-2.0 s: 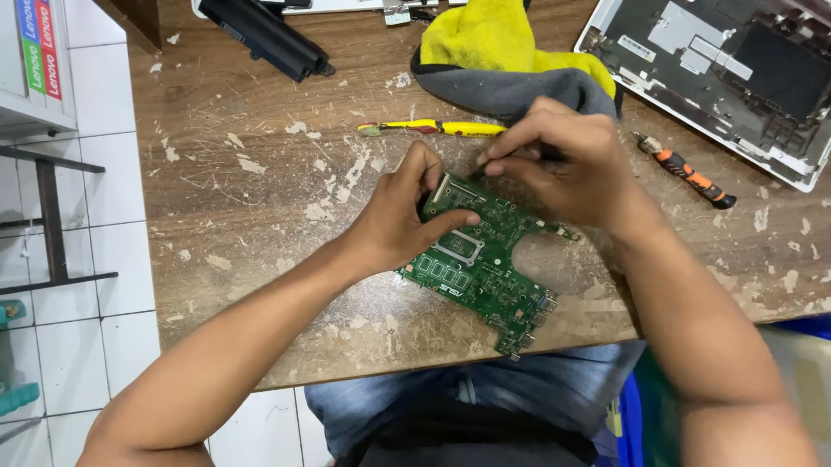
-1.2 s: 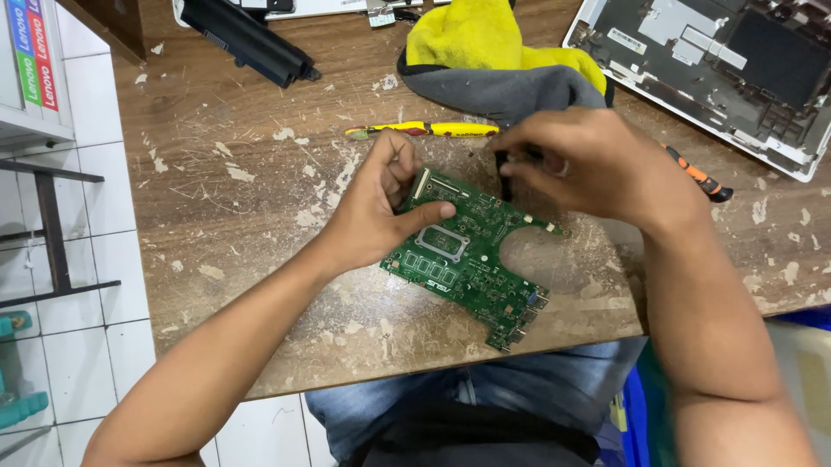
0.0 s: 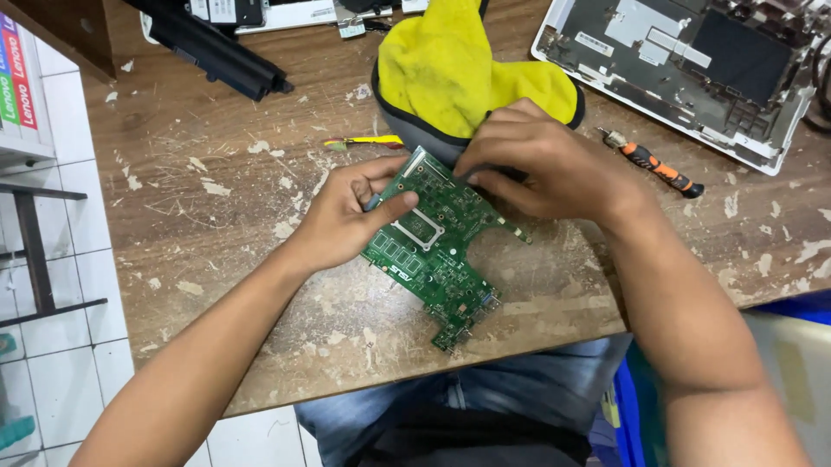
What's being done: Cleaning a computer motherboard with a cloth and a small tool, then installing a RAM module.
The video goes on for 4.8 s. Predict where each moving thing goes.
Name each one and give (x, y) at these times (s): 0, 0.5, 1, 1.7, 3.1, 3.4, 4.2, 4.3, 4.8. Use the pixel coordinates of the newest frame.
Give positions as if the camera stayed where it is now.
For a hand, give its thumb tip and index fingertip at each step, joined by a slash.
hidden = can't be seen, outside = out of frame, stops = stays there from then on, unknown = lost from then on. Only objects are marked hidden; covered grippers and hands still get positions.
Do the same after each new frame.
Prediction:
left hand: (416, 200)/(416, 151) (423, 198)/(439, 165) (423, 201)/(435, 159) (423, 200)/(437, 160) (415, 190)/(425, 148) (415, 188)/(428, 146) (424, 198)/(439, 157) (422, 197)/(437, 160) (419, 190)/(430, 152)
right hand: (469, 181)/(457, 175) (451, 180)/(447, 169) (449, 176)/(443, 160) (454, 180)/(447, 168) (465, 183)/(455, 173) (469, 186)/(457, 174) (446, 171)/(442, 156) (444, 169)/(441, 155) (476, 187)/(468, 176)

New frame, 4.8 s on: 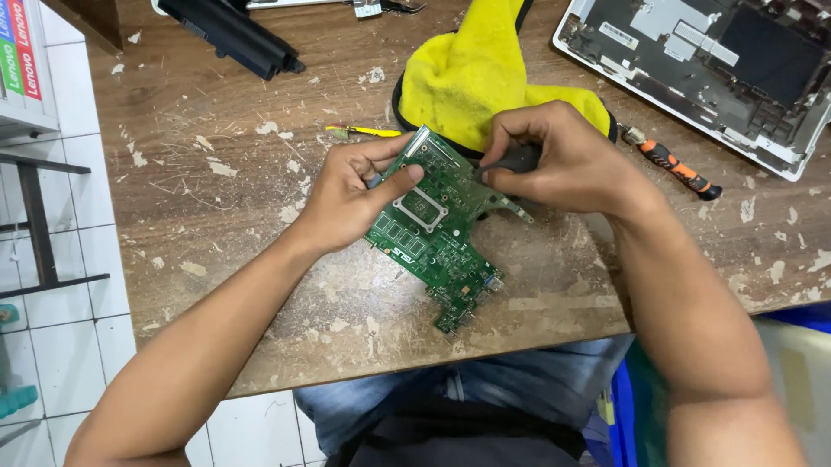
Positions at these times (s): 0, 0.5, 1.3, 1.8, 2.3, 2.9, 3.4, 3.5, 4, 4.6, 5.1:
green ASUS motherboard: (434, 223) (432, 222) (431, 216) (428, 210) (428, 207) (423, 201) (422, 193) (421, 194) (422, 195) (422, 198) (436, 195)
yellow and grey cloth: (483, 88) (482, 88) (490, 91) (489, 92) (491, 90) (489, 90) (491, 86) (490, 88) (500, 92) (481, 97) (481, 90)
left hand: (432, 179)/(445, 141) (423, 173)/(434, 135) (418, 157)/(424, 119) (407, 162)/(413, 121) (406, 150)/(410, 113) (398, 153)/(397, 110) (393, 149)/(385, 101) (394, 149)/(387, 103) (394, 149)/(389, 106) (395, 152)/(396, 115) (409, 187)/(387, 138)
right hand: (489, 179)/(482, 168) (484, 174)/(480, 163) (501, 186)/(495, 181) (529, 185)/(523, 173) (501, 195)/(500, 183) (536, 158)/(537, 152) (523, 177)/(524, 167) (520, 175)/(521, 168) (557, 152)/(554, 147) (505, 140)/(507, 122) (503, 150)/(498, 137)

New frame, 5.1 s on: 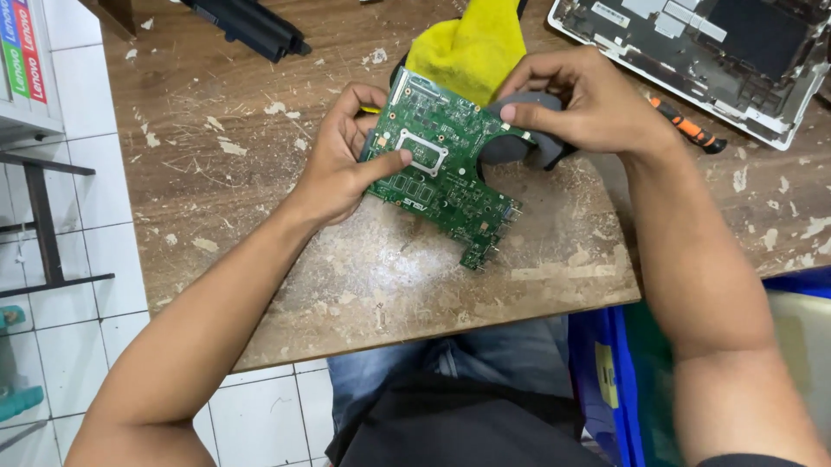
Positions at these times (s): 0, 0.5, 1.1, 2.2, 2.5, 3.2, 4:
green ASUS motherboard: (439, 165) (421, 129) (411, 157) (414, 184) (412, 186) (400, 174) (389, 189)
yellow and grey cloth: (480, 62) (496, 60) (478, 53) (474, 57) (476, 56) (474, 54) (498, 80)
left hand: (413, 158)/(392, 110) (392, 127)/(367, 133) (408, 148)/(402, 130) (423, 167)/(407, 161) (425, 171)/(405, 169) (406, 164)/(407, 136) (394, 171)/(406, 139)
right hand: (502, 120)/(498, 109) (498, 131)/(504, 117) (501, 142)/(495, 126) (480, 128)/(475, 114) (469, 134)/(481, 132) (496, 99)/(484, 97) (499, 183)/(494, 189)

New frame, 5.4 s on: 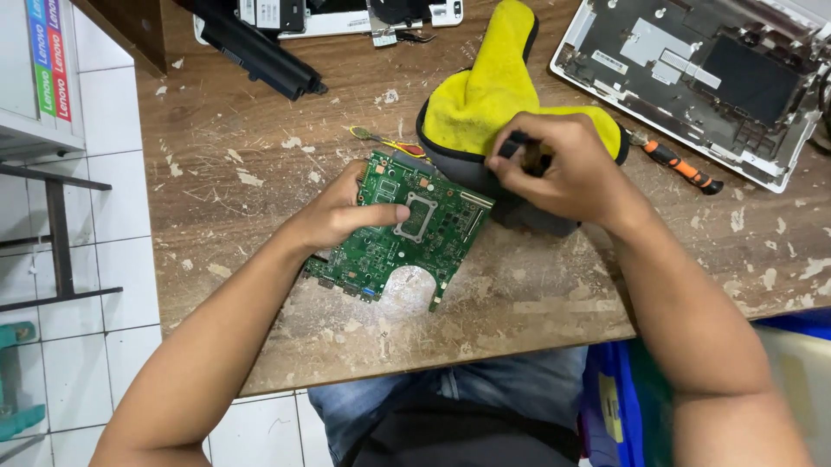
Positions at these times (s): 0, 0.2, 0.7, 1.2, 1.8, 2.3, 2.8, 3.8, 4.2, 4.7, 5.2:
left hand: (405, 211)/(427, 191) (413, 207)/(425, 194) (423, 208)/(434, 191) (419, 203)/(430, 184) (423, 206)/(433, 187) (419, 211)/(415, 171) (426, 217)/(418, 205) (428, 215)/(407, 212) (423, 214)/(407, 189) (421, 216)/(418, 184) (420, 215)/(415, 220)
right hand: (491, 168)/(492, 160) (494, 153)/(488, 145) (471, 191)/(470, 187) (474, 177)/(475, 170) (464, 184)/(466, 175) (521, 214)/(520, 181) (508, 202)/(509, 195) (487, 201)/(487, 195) (478, 198)/(477, 191) (476, 189)/(467, 184) (472, 199)/(466, 193)

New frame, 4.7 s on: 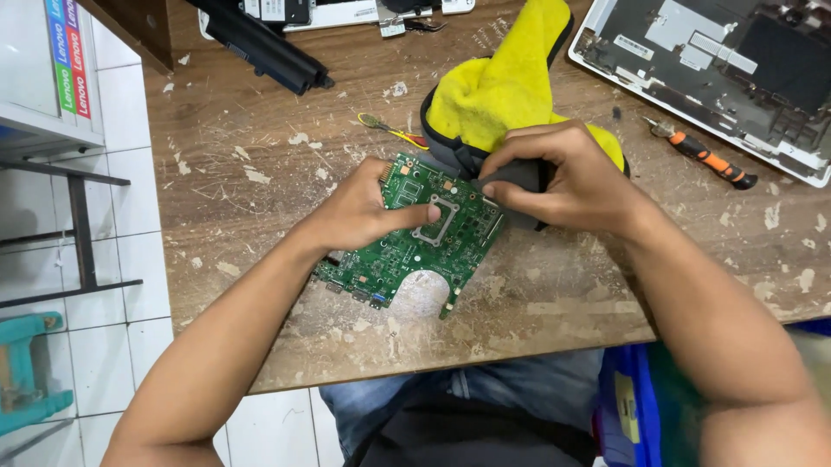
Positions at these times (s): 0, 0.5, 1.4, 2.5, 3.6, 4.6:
left hand: (431, 214)/(428, 180) (430, 213)/(425, 218) (423, 184)/(394, 221) (421, 187)/(396, 216) (426, 196)/(425, 209) (418, 182)/(401, 200)
right hand: (488, 186)/(479, 181) (484, 196)/(478, 191) (488, 199)/(479, 192) (500, 211)/(493, 208) (509, 209)/(501, 206) (503, 201)/(499, 192)

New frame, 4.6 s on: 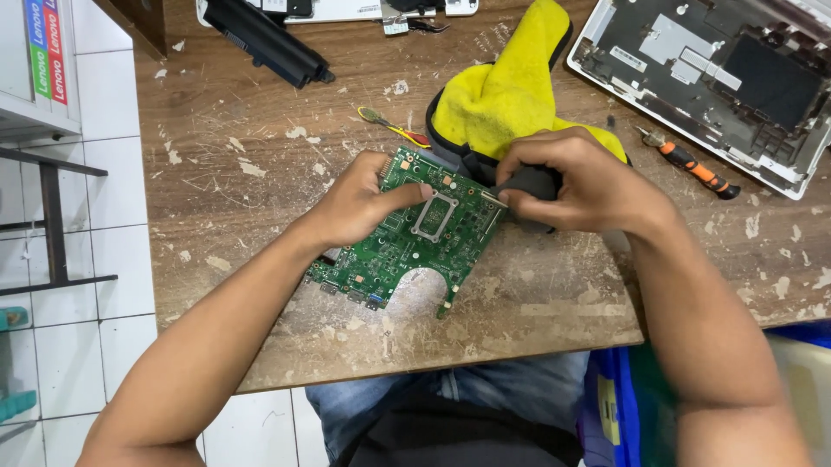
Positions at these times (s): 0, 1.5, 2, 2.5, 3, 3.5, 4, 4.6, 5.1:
yellow and grey cloth: (509, 109) (516, 111) (523, 112) (527, 112) (526, 111) (524, 111) (513, 108) stops
left hand: (418, 181)/(400, 199) (424, 195)/(416, 208) (418, 194)/(410, 207) (411, 194)/(404, 205) (407, 189)/(399, 200) (411, 186)/(410, 195) (405, 175)/(401, 184) (391, 168)/(381, 185) (417, 172)/(410, 191)
right hand: (504, 202)/(500, 193) (496, 189)/(494, 189) (512, 197)/(505, 198) (508, 194)/(505, 197) (506, 190)/(503, 193) (520, 191)/(514, 194) (510, 169)/(510, 170) (505, 165)/(506, 161) (517, 156)/(518, 152)

